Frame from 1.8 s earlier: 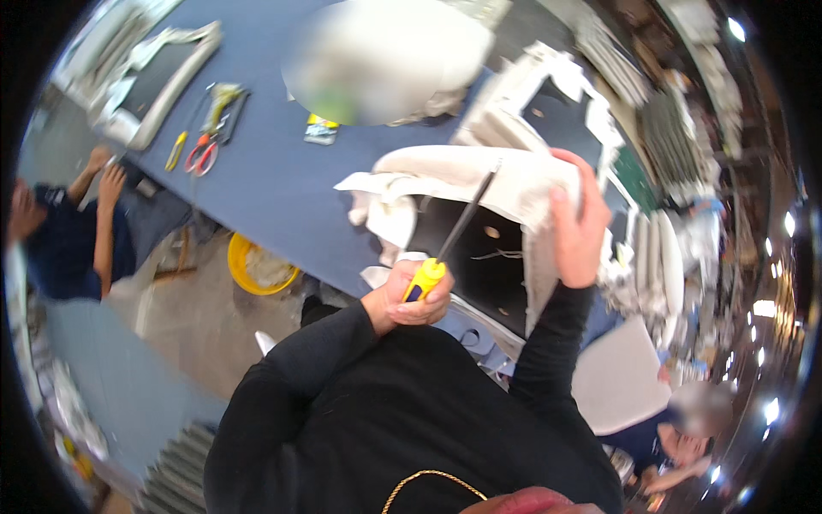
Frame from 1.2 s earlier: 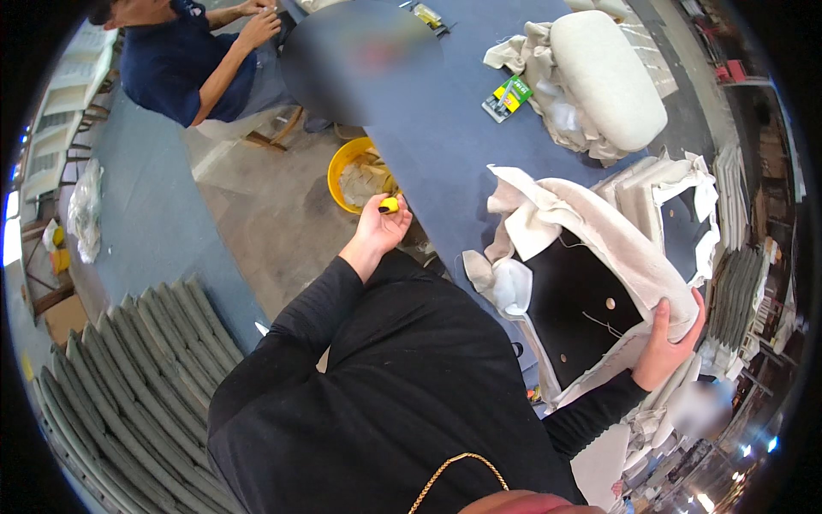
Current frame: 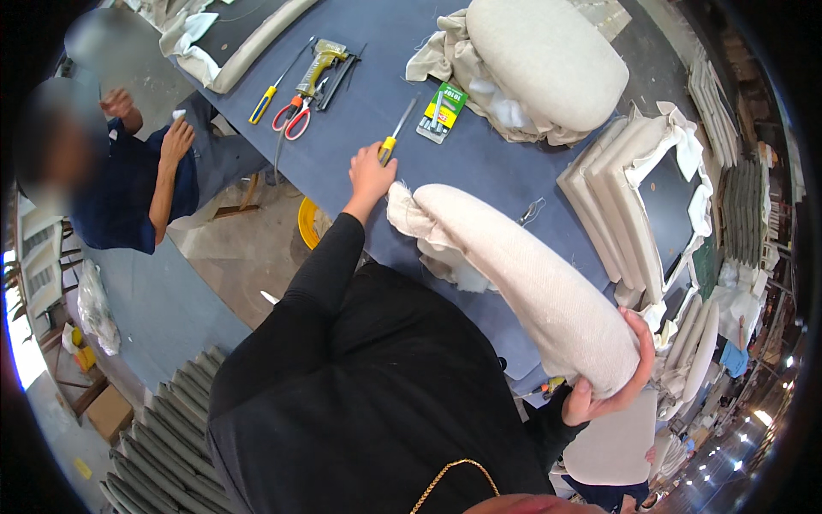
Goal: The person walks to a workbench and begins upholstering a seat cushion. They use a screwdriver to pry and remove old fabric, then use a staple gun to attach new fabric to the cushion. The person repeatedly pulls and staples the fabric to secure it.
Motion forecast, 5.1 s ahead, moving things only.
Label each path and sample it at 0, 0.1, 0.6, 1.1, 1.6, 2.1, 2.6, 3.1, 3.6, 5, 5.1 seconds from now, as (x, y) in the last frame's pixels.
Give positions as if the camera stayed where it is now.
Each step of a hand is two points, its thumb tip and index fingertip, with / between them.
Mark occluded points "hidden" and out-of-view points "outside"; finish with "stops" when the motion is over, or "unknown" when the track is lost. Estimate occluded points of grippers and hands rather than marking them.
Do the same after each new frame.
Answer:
beige fabric seat cushion with black backing: (527, 283) (526, 277) (533, 272) (578, 269) (567, 299) (515, 338) (527, 358) (549, 347) (523, 383) (567, 350) (570, 349)
yellow and blue handled screwdriver: (393, 139) (407, 132) (414, 155) (404, 121) (434, 231) (293, 423) (353, 450) (415, 427) (453, 147) (449, 188) (449, 188)
left hand: (395, 157)/(383, 143) (410, 145)/(398, 131) (439, 123)/(423, 116) (403, 143)/(397, 142) (483, 283)/(478, 237) (480, 398)/(431, 397) (476, 444)/(442, 424) (486, 429)/(447, 419) (449, 186)/(439, 171) (555, 367)/(594, 325) (557, 368)/(596, 326)
right hand: (583, 377)/(650, 327) (588, 376)/(654, 326) (592, 380)/(659, 323) (636, 284)/(687, 262) (626, 293)/(665, 257) (549, 335)/(587, 292) (550, 347)/(588, 315) (548, 364)/(579, 319) (598, 384)/(597, 346) (629, 334)/(603, 297) (630, 333)/(604, 297)

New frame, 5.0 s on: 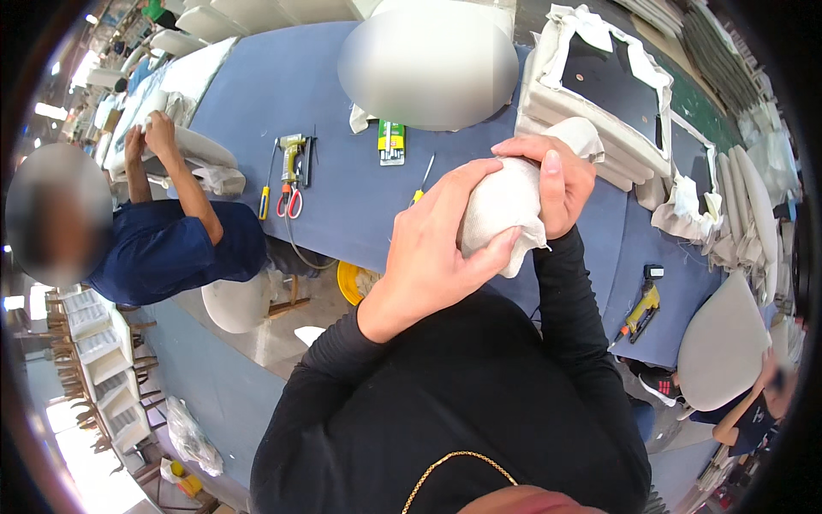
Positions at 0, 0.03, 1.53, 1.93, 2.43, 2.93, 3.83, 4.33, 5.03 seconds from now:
beige fabric seat cushion with black backing: (503, 208) (504, 206) (533, 235) (541, 214) (544, 216) (511, 229) (512, 231) (512, 223) (516, 216)
small cream square block: (563, 264) (563, 264) (563, 264) (570, 249) (639, 196) (572, 237) (579, 223) (569, 209) (573, 190)
left hand: (505, 231)/(494, 165) (508, 230)/(494, 164) (481, 314)/(473, 237) (513, 261)/(508, 187) (550, 237)/(555, 169) (559, 257)/(565, 193) (557, 261)/(575, 198) (563, 259)/(569, 190) (563, 251)/(570, 183)
right hand: (548, 155)/(511, 152) (549, 154)/(512, 151) (563, 270)/(572, 266) (562, 250)/(564, 255) (654, 201)/(644, 213) (605, 249)/(601, 258) (611, 246)/(606, 271) (601, 243)/(599, 261) (592, 232)/(610, 250)

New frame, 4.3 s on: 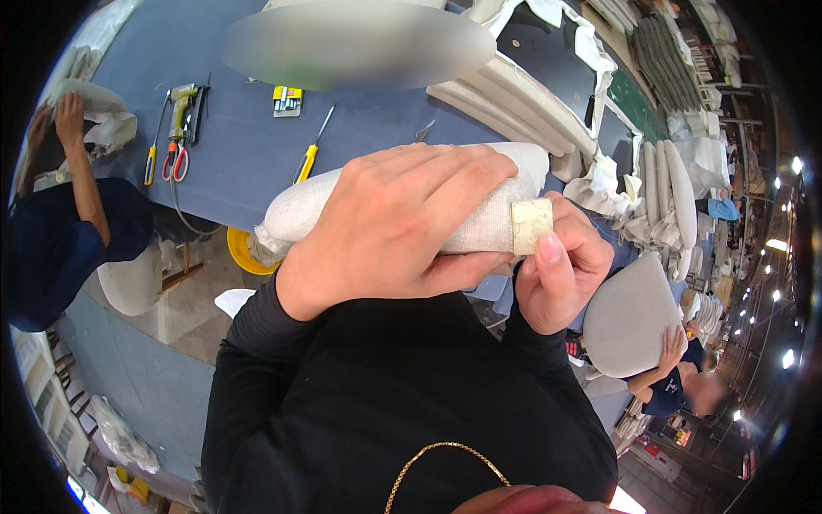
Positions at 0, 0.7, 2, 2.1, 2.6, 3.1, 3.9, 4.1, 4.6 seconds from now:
beige fabric seat cushion with black backing: (424, 203) (429, 194) (400, 154) (407, 146) (411, 139) (401, 140) (370, 114) (364, 105) (354, 114)
small cream square block: (532, 225) (537, 203) (434, 238) stops
yellow pneumatic staple gun: (552, 281) (552, 281) (552, 281) (552, 281) (556, 274) (561, 271) (367, 166) (262, 129) (188, 71)
left hand: (484, 249)/(503, 170) (484, 239)/(505, 161) (347, 91)/(346, 45) (350, 86)/(349, 42) (349, 80)/(344, 32) (394, 69)/(383, 27) (382, 52)/(371, 8) (363, 57)/(372, 5) (353, 58)/(376, 13)
right hand: (537, 238)/(529, 257) (525, 223)/(543, 243) (432, 231)/(433, 245) (434, 229)/(436, 243) (530, 279)/(547, 277) (563, 263)/(562, 268) (476, 153)/(489, 117) (448, 140)/(458, 96) (431, 152)/(449, 90)

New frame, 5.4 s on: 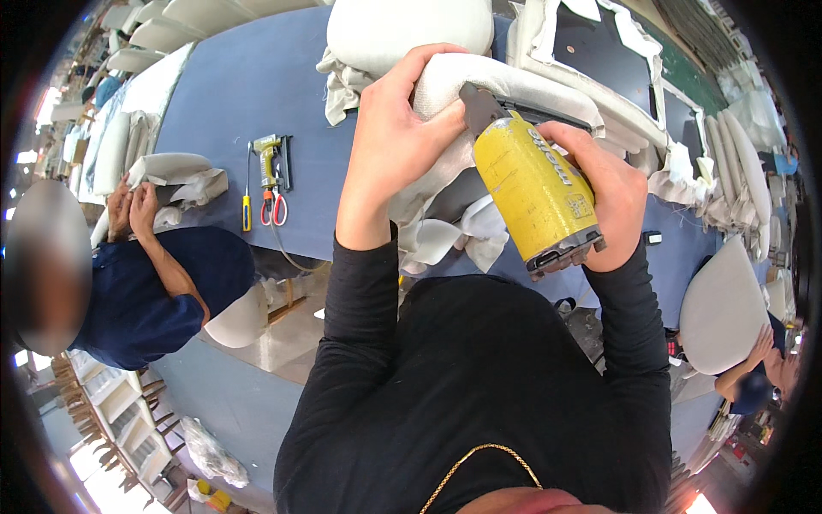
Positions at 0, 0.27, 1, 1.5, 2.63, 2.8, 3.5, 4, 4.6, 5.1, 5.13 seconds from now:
beige fabric seat cushion with black backing: (462, 161) (456, 160) (486, 181) (465, 238) (597, 236) (591, 238) (571, 231) (589, 227) (567, 300) (610, 281) (609, 282)
yellow pneumatic staple gun: (533, 182) (537, 185) (592, 250) hidden hidden hidden hidden hidden (591, 274) stops
left hand: (465, 99)/(461, 58) (458, 102)/(463, 59) (487, 228)/(451, 139) (331, 298)/(324, 257) (622, 275)/(641, 263) (614, 283)/(634, 277) (415, 180)/(427, 172) (478, 125)/(523, 138) (540, 175)/(533, 180) (468, 132)/(468, 143) (467, 131)/(467, 140)
right hand: (533, 187)/(541, 130) (535, 183)/(540, 127) (585, 261)/(604, 244) (550, 212)/(553, 178) (608, 263)/(646, 233) (607, 268)/(643, 239) (637, 289)/(666, 277) (654, 335)/(667, 311) (673, 316)/(650, 282) (623, 320)/(661, 273) (623, 317)/(660, 273)

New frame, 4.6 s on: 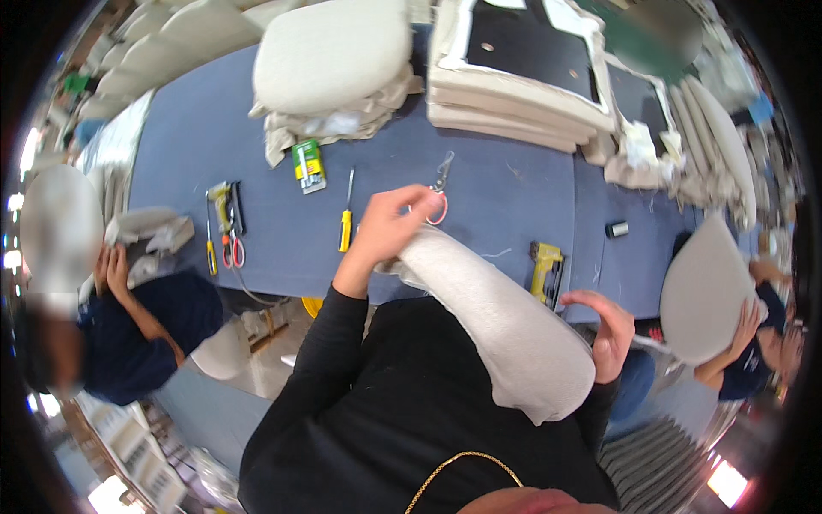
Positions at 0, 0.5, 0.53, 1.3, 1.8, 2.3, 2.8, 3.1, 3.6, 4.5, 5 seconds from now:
beige fabric seat cushion with black backing: (495, 321) (528, 303) (528, 303) (562, 216) (548, 212) (488, 223) (495, 266) (493, 355) stops
wad of white fiber stuffing: hidden hidden hidden (500, 236) (496, 233) (449, 275) (365, 254) (491, 242) (503, 215) (465, 239) (497, 241)
left hand: (441, 200)/(441, 204) (378, 163)/(382, 173) (378, 163)/(381, 171) (494, 247)/(480, 225) (491, 253)/(486, 251) (454, 285)/(455, 287) (377, 275)/(361, 239) (509, 255)/(496, 233) (498, 230)/(492, 200) (424, 207)/(448, 221) (356, 239)/(342, 228)
right hand: (601, 340)/(580, 297) (543, 345)/(583, 291) (546, 340)/(586, 289) (637, 205)/(653, 189) (593, 175)/(622, 147) (535, 234)/(572, 187) (551, 315)/(577, 254) (596, 359)/(566, 242) (486, 225)/(493, 193) (498, 251)/(488, 232) (504, 230)/(497, 220)

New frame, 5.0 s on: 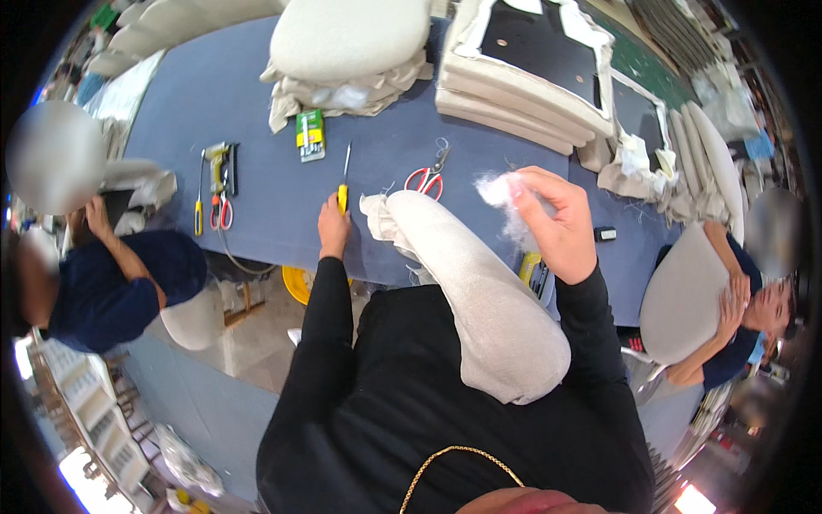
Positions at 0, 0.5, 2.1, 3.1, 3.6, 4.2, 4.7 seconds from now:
beige fabric seat cushion with black backing: (475, 298) (475, 298) (536, 259) (489, 221) (491, 212) (493, 298) (493, 298)
yellow and blue handled screwdriver: (344, 184) (472, 175) (567, 189) (516, 240) (457, 196) (393, 151) (483, 173)
wad of white fiber stuffing: (503, 199) (514, 205) hidden (537, 261) (512, 263) (500, 213) (580, 224)
left hand: (351, 211)/(338, 198) (490, 204)/(479, 179) (555, 209)/(530, 206) (528, 280)/(512, 291) (504, 221)/(508, 208) (448, 175)/(448, 160) (521, 185)/(516, 183)
right hand: (512, 190)/(505, 181) (507, 194)/(505, 177) (593, 169)/(593, 179) (570, 123)/(573, 133) (519, 120)/(531, 126) (529, 242)/(539, 174) (579, 222)/(576, 197)

